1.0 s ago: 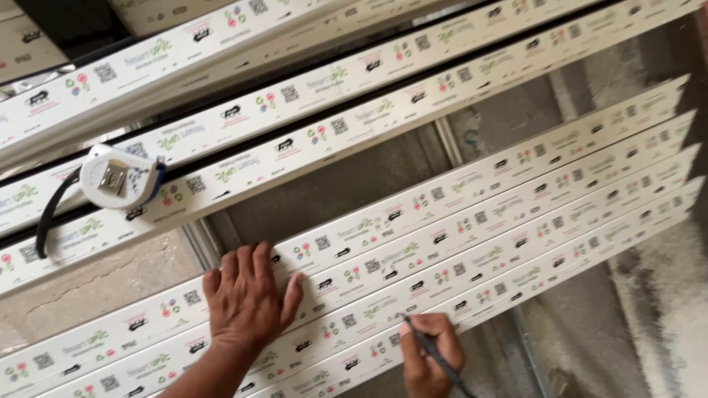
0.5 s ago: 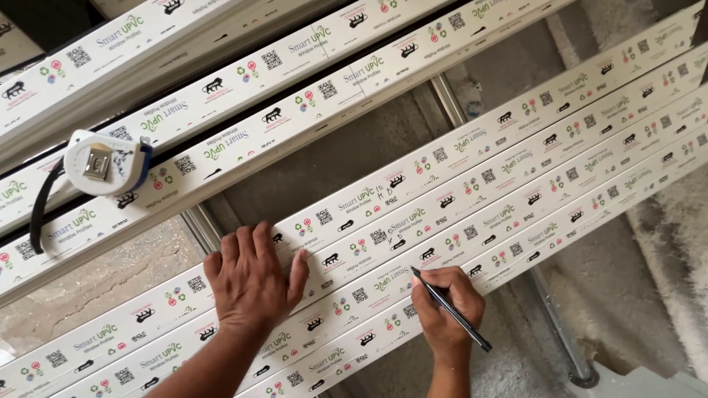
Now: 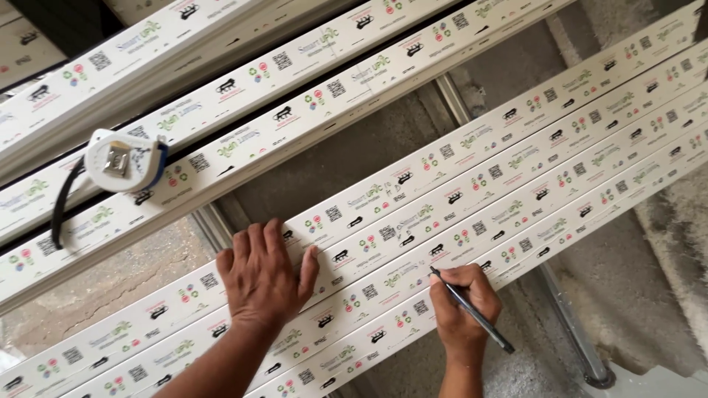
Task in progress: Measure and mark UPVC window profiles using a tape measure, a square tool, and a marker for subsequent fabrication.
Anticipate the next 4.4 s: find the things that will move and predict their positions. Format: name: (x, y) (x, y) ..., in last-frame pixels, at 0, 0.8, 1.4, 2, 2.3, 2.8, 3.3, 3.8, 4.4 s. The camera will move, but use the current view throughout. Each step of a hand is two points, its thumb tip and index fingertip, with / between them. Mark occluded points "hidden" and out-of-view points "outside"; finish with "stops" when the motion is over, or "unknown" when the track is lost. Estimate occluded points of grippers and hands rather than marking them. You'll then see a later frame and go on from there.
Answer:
black marker pen: (472, 311) (469, 312) (469, 315) (481, 342) (485, 346) (490, 349) (492, 348) (504, 347) (513, 348)
right hand: (438, 277)/(448, 278) (434, 277)/(443, 281) (441, 278)/(447, 287) (442, 312)/(450, 316) (444, 308)/(456, 311) (449, 316)/(460, 321) (453, 315)/(463, 318) (464, 313)/(473, 318) (487, 306)/(494, 307)

